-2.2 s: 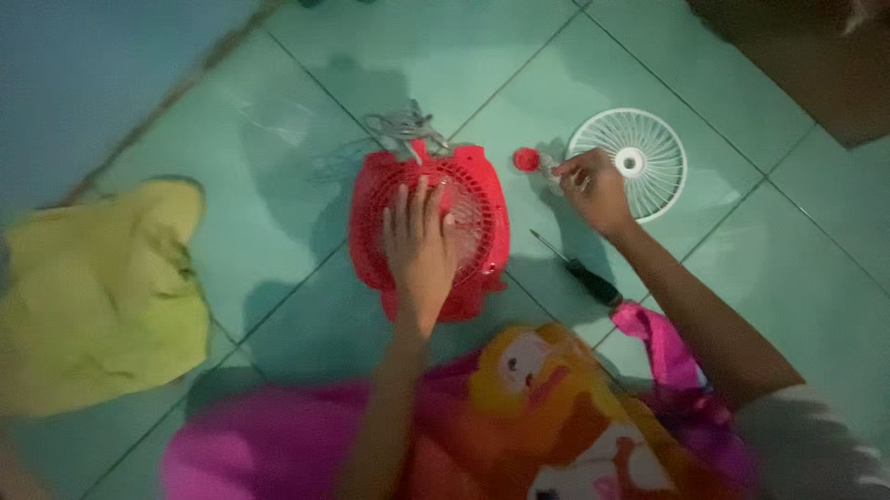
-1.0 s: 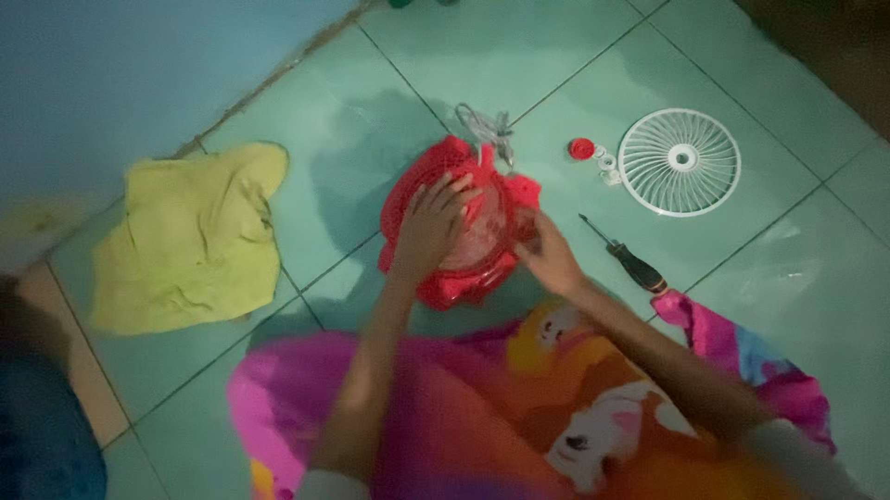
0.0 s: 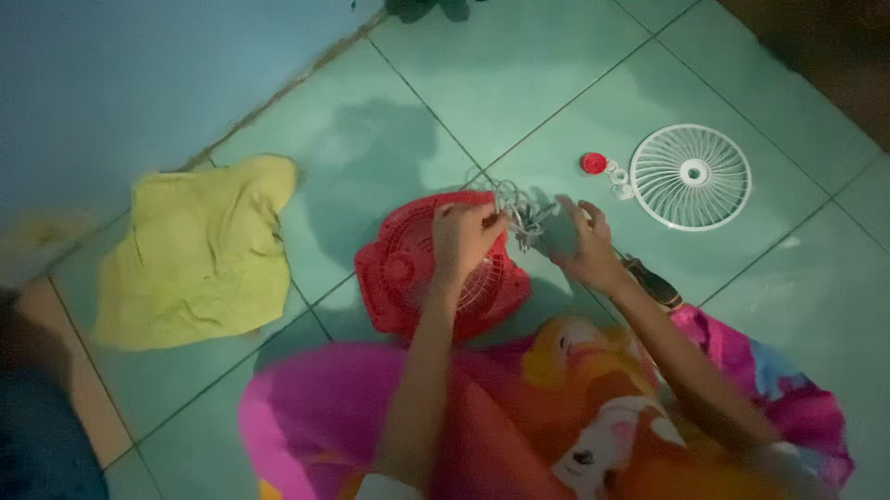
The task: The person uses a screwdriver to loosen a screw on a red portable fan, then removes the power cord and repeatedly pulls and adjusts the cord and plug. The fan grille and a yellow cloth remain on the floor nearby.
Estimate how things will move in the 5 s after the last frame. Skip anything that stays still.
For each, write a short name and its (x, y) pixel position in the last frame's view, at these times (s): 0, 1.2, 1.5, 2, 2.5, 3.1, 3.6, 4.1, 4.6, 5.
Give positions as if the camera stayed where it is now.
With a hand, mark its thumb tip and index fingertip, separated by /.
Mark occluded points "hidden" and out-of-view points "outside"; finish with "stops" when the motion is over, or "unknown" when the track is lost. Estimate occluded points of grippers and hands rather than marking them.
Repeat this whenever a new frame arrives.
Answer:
red portable fan: (442, 267) (437, 293) (434, 283) (438, 270) (443, 263) stops
grey power cord with plug: (520, 215) (548, 238) (548, 235) (542, 251) (538, 239) (543, 235) (532, 241) (532, 235) stops
left hand: (509, 215)/(491, 224) (473, 211)/(480, 207) (483, 208)/(486, 198) (507, 220)/(511, 247) (473, 207)/(482, 220) (507, 258)/(517, 252) (544, 260)/(536, 261) (536, 277)/(543, 285) (502, 277)/(509, 286) (484, 247)/(479, 229)
right hand: (550, 257)/(565, 199) (573, 219)/(566, 231) (568, 220)/(550, 219) (534, 243)/(517, 237) (548, 221)/(541, 222) (558, 212)/(546, 228) (547, 217)/(545, 235) (556, 293)/(545, 217) (575, 234)/(561, 217) (576, 231)/(569, 223)

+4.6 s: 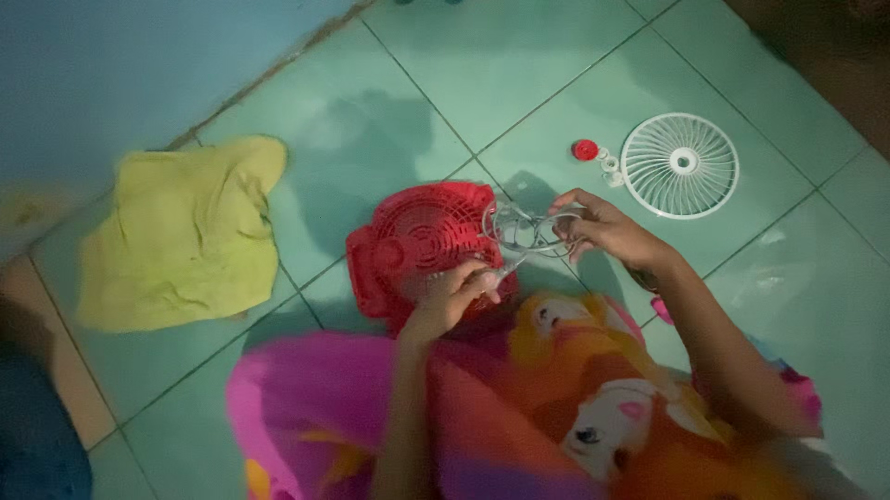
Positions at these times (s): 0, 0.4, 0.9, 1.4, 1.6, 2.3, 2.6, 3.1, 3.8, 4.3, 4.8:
grey power cord with plug: (528, 233) (525, 228) (534, 208) (549, 195) (533, 201) (547, 212) (543, 206) (550, 224) (538, 253) (519, 249) (514, 252)
left hand: (491, 272)/(498, 281) (473, 242)/(468, 224) (509, 232)/(501, 207) (509, 219)/(506, 209) (484, 204)/(485, 197) (523, 236)/(508, 241) (504, 218)/(496, 225) (517, 242)/(510, 239) (509, 265)/(501, 257) (488, 258)/(473, 243) (507, 226)/(501, 218)
right hand: (563, 228)/(549, 212) (565, 226)/(557, 218) (567, 203)/(558, 213) (553, 211)/(542, 221) (575, 212)/(577, 227) (562, 228)/(561, 232) (572, 211)/(580, 229) (590, 190)/(582, 162) (543, 230)/(543, 240) (538, 261)/(560, 259) (524, 280)/(533, 267)

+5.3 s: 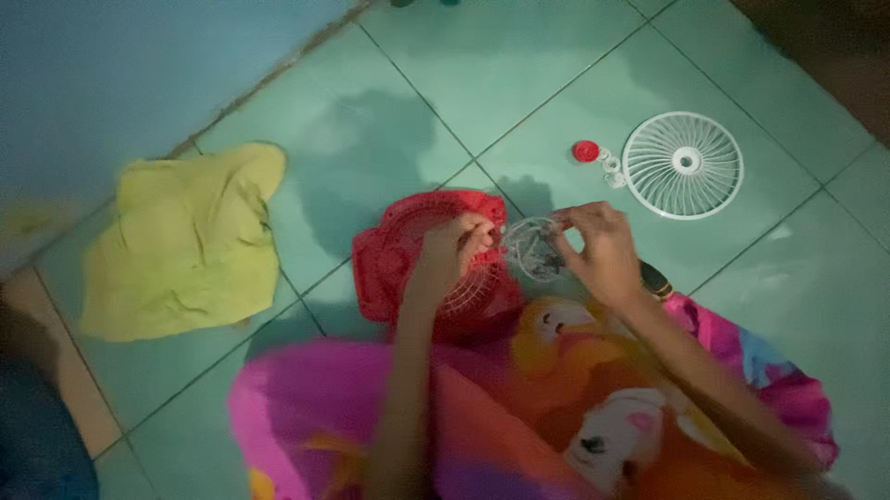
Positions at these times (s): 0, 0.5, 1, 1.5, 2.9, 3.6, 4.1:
grey power cord with plug: (535, 246) (547, 261) (531, 258) (524, 260) (546, 248) (531, 244) (538, 241)
left hand: (484, 227)/(488, 222) (540, 246)/(534, 230) (524, 254)/(515, 249) (496, 247)/(491, 248) (509, 225)/(511, 221) (480, 207)/(475, 212) (496, 220)/(488, 219)
right hand: (555, 233)/(554, 215) (555, 239)/(551, 246) (542, 248)/(536, 235) (534, 271)/(544, 258) (575, 236)/(574, 258) (561, 254)/(554, 254) (550, 255)/(545, 234)

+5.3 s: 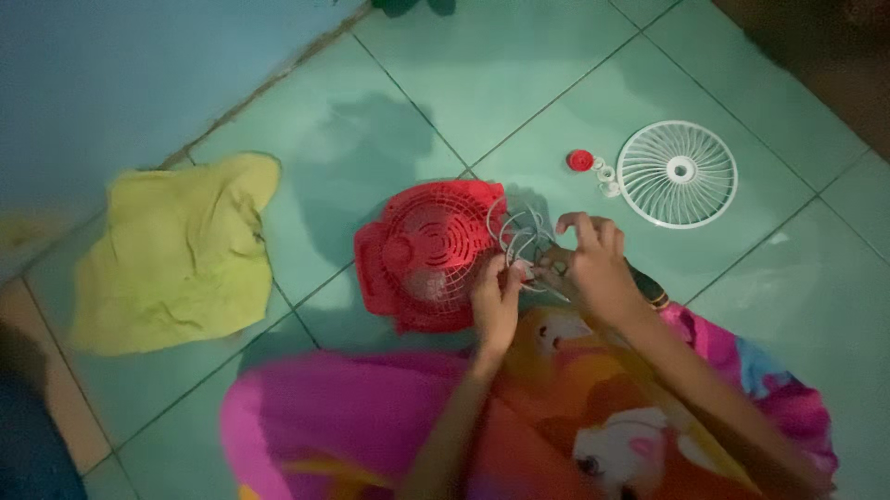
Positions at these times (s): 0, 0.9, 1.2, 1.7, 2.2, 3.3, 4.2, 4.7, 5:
grey power cord with plug: (526, 247) (525, 244) (525, 247) (524, 259) (522, 253) (531, 247) (537, 241) (537, 244) (548, 246)
left hand: (517, 265)/(517, 267) (508, 261)/(501, 267) (500, 261)/(496, 258) (509, 266)/(510, 266) (503, 265)/(512, 264) (523, 265)/(523, 262) (539, 268)/(527, 255) (551, 278)/(536, 260) (557, 280)/(544, 258)
right hand: (545, 279)/(545, 261) (548, 255)/(555, 243) (564, 242)/(553, 246) (544, 282)/(543, 272) (534, 274)/(549, 244) (570, 254)/(579, 228) (581, 249)/(583, 237) (571, 262)/(574, 259) (589, 238)/(582, 235)

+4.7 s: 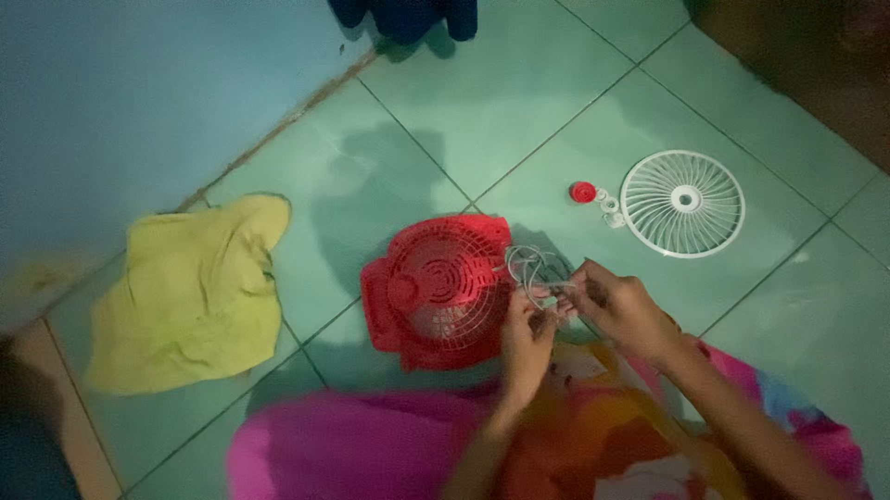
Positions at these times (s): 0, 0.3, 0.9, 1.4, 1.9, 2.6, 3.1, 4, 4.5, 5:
grey power cord with plug: (540, 278) (550, 279) (561, 257) (555, 268) (553, 268) (548, 290) (559, 287) (573, 311) (578, 304) (570, 273)
left hand: (555, 310)/(540, 293) (561, 314)/(547, 292) (516, 265)/(517, 252) (515, 273)/(511, 271) (517, 270)/(516, 273) (514, 270)/(524, 274) (520, 272)/(530, 273) (512, 266)/(520, 263) (514, 253)/(520, 234) (559, 317)/(544, 293)
right hand: (574, 296)/(577, 292) (591, 271)/(583, 268) (607, 272)/(611, 268) (563, 304)/(591, 304) (566, 290)/(583, 285) (576, 327)/(579, 312) (587, 302)/(581, 284) (611, 308)/(580, 306) (614, 301)/(599, 302) (608, 275)/(590, 272)

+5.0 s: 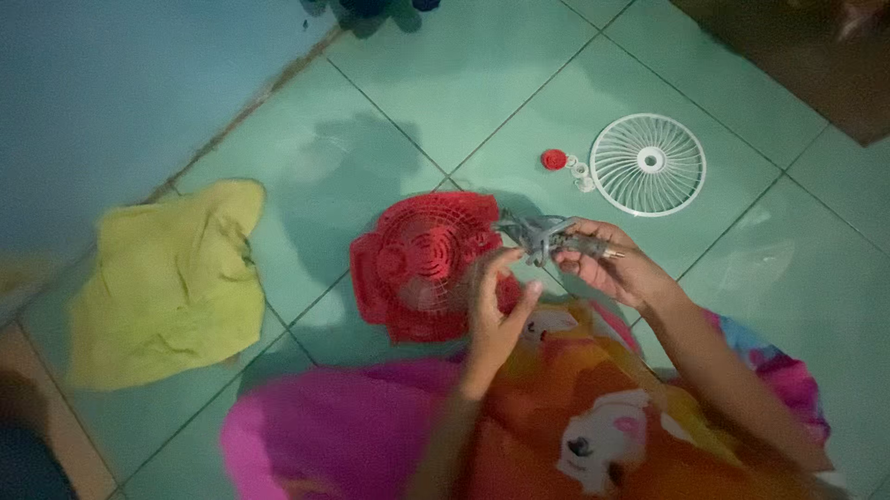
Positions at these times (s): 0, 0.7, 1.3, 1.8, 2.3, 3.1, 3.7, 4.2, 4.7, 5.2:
grey power cord with plug: (545, 239) (554, 217) (559, 195) (524, 196) (493, 190) (536, 202) (532, 204) (555, 204) (555, 192) (544, 175)
left hand: (535, 281)/(519, 259) (531, 242)/(524, 234) (515, 225)/(508, 205) (480, 210)/(480, 201) (447, 205)/(450, 195) (484, 214)/(484, 201) (501, 224)/(498, 224) (505, 253)/(503, 225) (510, 238)/(511, 224) (510, 229)/(510, 218)
right hand: (581, 238)/(564, 237) (581, 225)/(556, 217) (586, 213)/(563, 206) (588, 205)/(568, 207) (577, 202)/(562, 203) (559, 225)/(555, 210) (564, 216)/(558, 211) (589, 215)/(577, 213) (579, 212)/(581, 199) (555, 209)/(546, 181)

